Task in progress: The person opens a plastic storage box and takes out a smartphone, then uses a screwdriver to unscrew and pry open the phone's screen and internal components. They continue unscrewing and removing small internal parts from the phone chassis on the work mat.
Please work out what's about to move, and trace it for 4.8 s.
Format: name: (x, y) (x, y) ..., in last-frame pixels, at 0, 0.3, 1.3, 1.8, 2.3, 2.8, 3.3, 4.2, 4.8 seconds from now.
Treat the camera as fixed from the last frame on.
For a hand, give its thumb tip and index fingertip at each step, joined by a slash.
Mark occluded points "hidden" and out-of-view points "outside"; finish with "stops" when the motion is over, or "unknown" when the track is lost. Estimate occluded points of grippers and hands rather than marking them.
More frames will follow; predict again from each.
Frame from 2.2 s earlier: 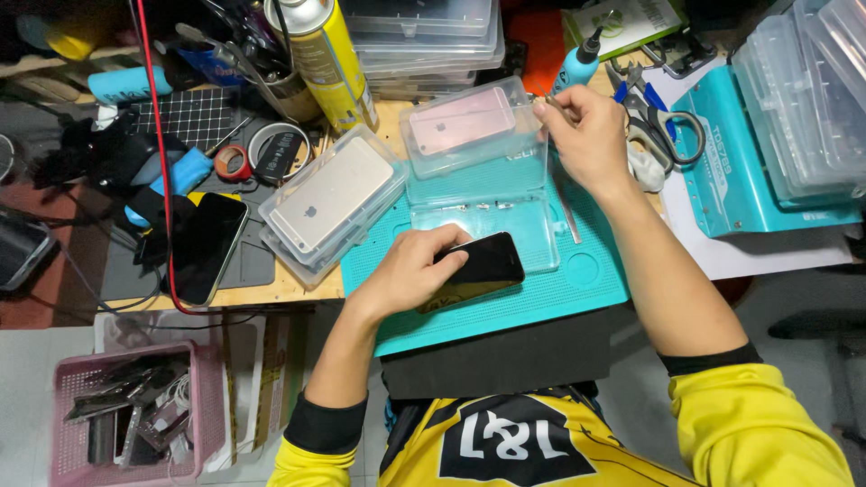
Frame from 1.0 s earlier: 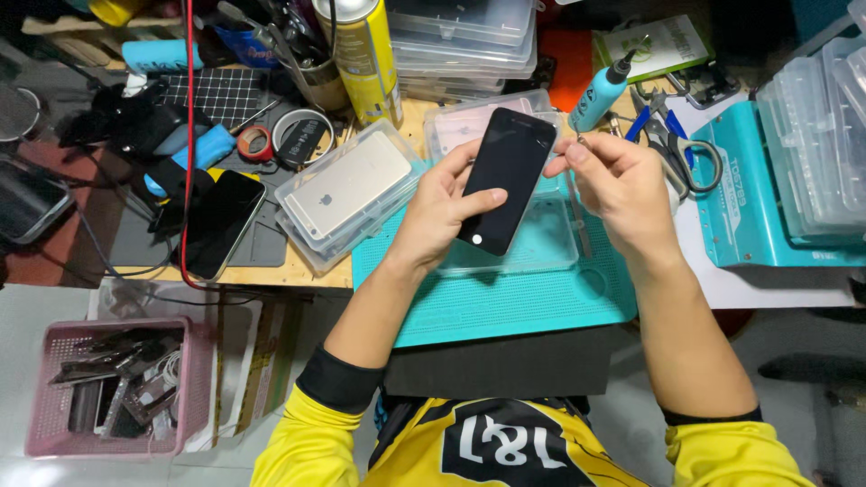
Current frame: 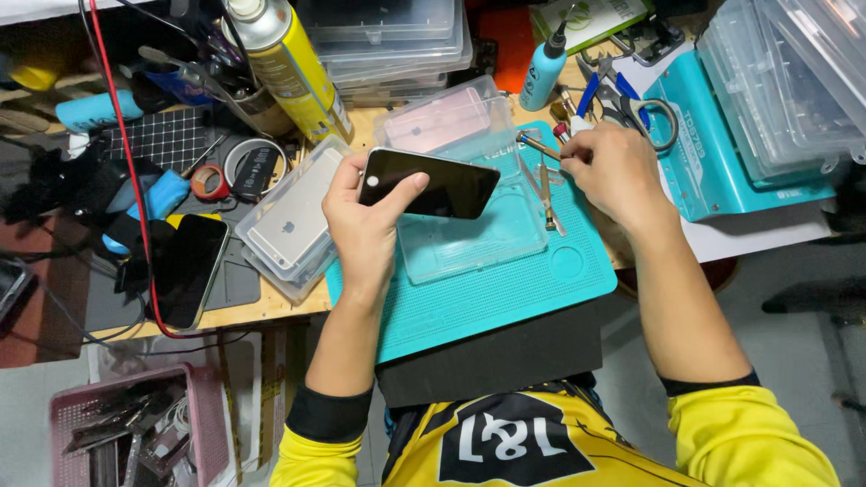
black-screen smartphone: (430, 185) (402, 187) (445, 179) (444, 182) (445, 187) (446, 186) (442, 186) (319, 205) (236, 237)
metal precision screwdriver: (547, 150) (526, 142) stops
thin razor blade: hidden hidden (465, 176) (467, 176) (466, 180) (467, 178) (456, 173) (331, 166) (260, 185)
left hand: (420, 179)/(395, 157) (397, 168)/(381, 148) (457, 186)/(446, 169) (458, 190)/(444, 176) (458, 192)/(447, 181) (458, 190)/(445, 180) (453, 187)/(440, 176) (296, 185)/(288, 167) (220, 207)/(202, 193)
right hand: (563, 165)/(566, 154) (554, 181)/(563, 166) (486, 169)/(477, 159) (485, 175)/(481, 161) (486, 177)/(480, 165) (484, 177)/(477, 164) (475, 163)/(470, 150) (334, 172)/(339, 169) (266, 197)/(267, 192)

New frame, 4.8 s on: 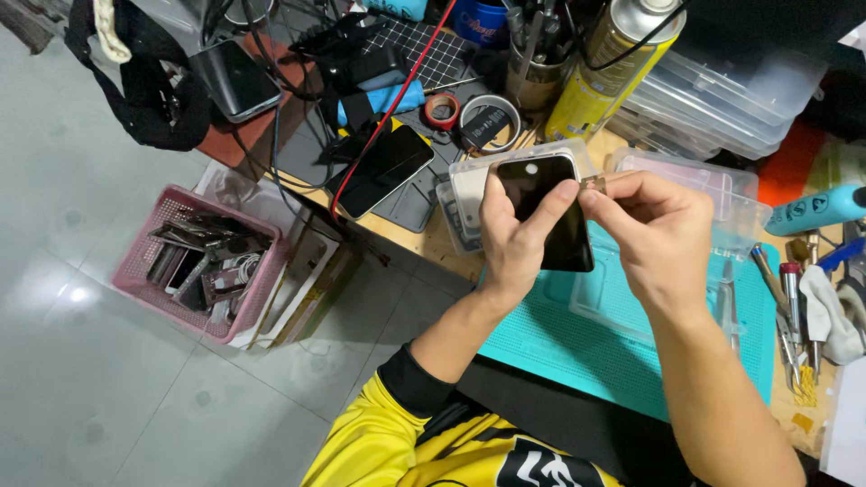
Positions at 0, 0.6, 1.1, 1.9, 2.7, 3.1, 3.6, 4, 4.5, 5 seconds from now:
black-screen smartphone: (547, 214) (654, 246) (708, 271) (725, 265) (716, 262) (719, 258) (716, 261) (718, 268) (689, 278) (689, 271)
thin razor blade: (591, 184) (706, 230) (763, 261) (761, 279) (757, 277) (770, 287) (755, 280) (799, 270) (738, 269) (744, 267)
left hand: (564, 187)/(541, 162) (684, 220)/(651, 185) (746, 253)/(713, 212) (760, 239)/(725, 214) (749, 233)/(715, 207) (753, 233)/(721, 205) (743, 234)/(727, 206) (687, 196)/(746, 194) (689, 198)/(736, 216) (680, 193)/(717, 215)
right hand: (589, 197)/(591, 192) (695, 238)/(700, 240) (754, 270)/(756, 269) (759, 291)/(760, 289) (752, 289)/(755, 286) (769, 298)/(784, 300) (754, 294)/(752, 293) (787, 283)/(789, 283) (726, 277)/(730, 279) (731, 278)/(739, 278)

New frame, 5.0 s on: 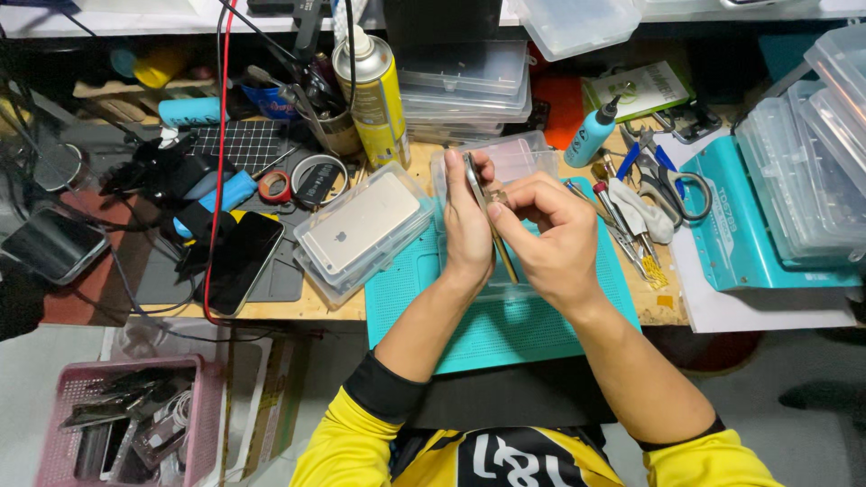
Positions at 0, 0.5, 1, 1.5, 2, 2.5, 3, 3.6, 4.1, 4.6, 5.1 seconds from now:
black-screen smartphone: (489, 216) (493, 197) (498, 210) (502, 210) (483, 199) (499, 217) (484, 210) (469, 221) (459, 212) stops
thin razor blade: (497, 198) (514, 184) (521, 182) (524, 182) (517, 188) (521, 179) (519, 183) (488, 221) (478, 218) (484, 214) (585, 203)
left hand: (444, 160)/(486, 164) (472, 163)/(480, 156) (485, 168)/(473, 153) (491, 168)/(482, 153) (503, 176)/(468, 159) (498, 182)/(482, 161) (486, 190)/(458, 163) (444, 166)/(461, 156) (436, 165)/(440, 149) (413, 167)/(419, 153) (402, 167)/(463, 160)
right hand: (494, 210)/(498, 207) (515, 191)/(521, 190) (521, 194)/(525, 190) (524, 192)/(527, 191) (515, 199)/(521, 194) (518, 188)/(520, 188) (517, 189)/(521, 182) (492, 232)/(492, 232) (479, 225)/(486, 226) (486, 222)/(491, 220) (583, 213)/(587, 203)

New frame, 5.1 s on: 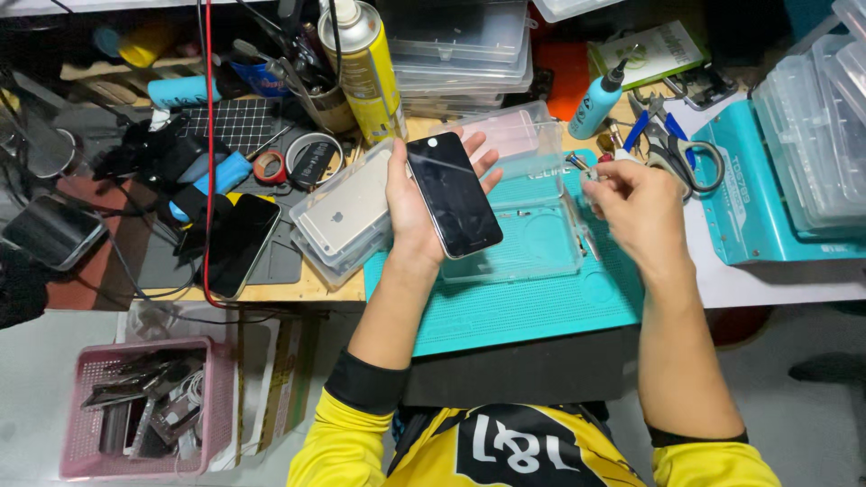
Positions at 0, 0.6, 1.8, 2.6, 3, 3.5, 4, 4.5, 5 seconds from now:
black-screen smartphone: (453, 193) (447, 187) (491, 198) (495, 225) (505, 239) (502, 226) (512, 223) (516, 220) (515, 216)
metal tweezers: (636, 224) (636, 224) (636, 224) (636, 224) (636, 224) (636, 224) (636, 224) (639, 215) (622, 189)
left hand: (396, 140)/(459, 131) (391, 146)/(438, 140) (518, 227)/(454, 175) (494, 237)/(466, 180) (500, 256)/(463, 190) (479, 196)/(469, 186) (487, 195)/(485, 181) stops
right hand: (588, 185)/(592, 174) (602, 178)/(606, 166) (560, 148)/(508, 150) (555, 123)/(503, 138) (551, 135)/(501, 144) (565, 141)/(545, 142) (645, 198)/(644, 189) (653, 222)/(661, 217) (600, 189)/(613, 186)

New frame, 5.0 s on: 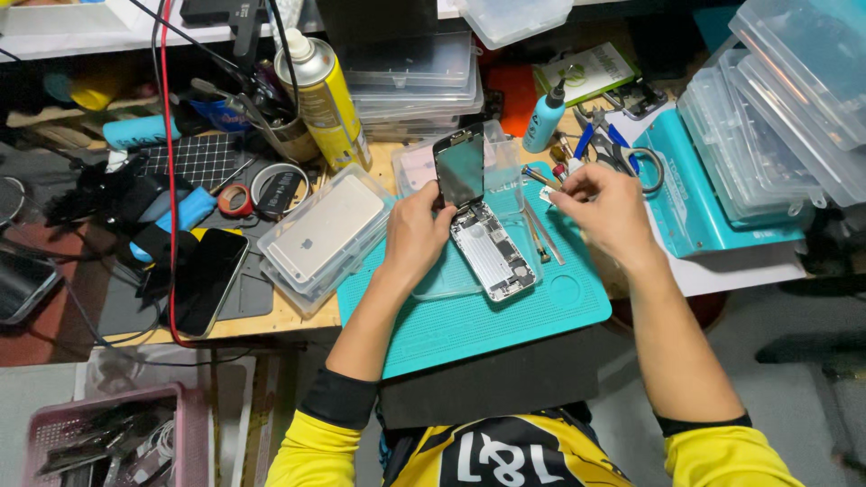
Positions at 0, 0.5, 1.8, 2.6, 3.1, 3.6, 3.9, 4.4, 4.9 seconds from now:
metal tweezers: (574, 193) (541, 198) (507, 218) (513, 217) (507, 217) stops
right hand: (555, 196)/(566, 193) (537, 206)/(533, 198) (511, 221)/(513, 215) (516, 218)/(518, 213) (508, 219)/(511, 215) stops

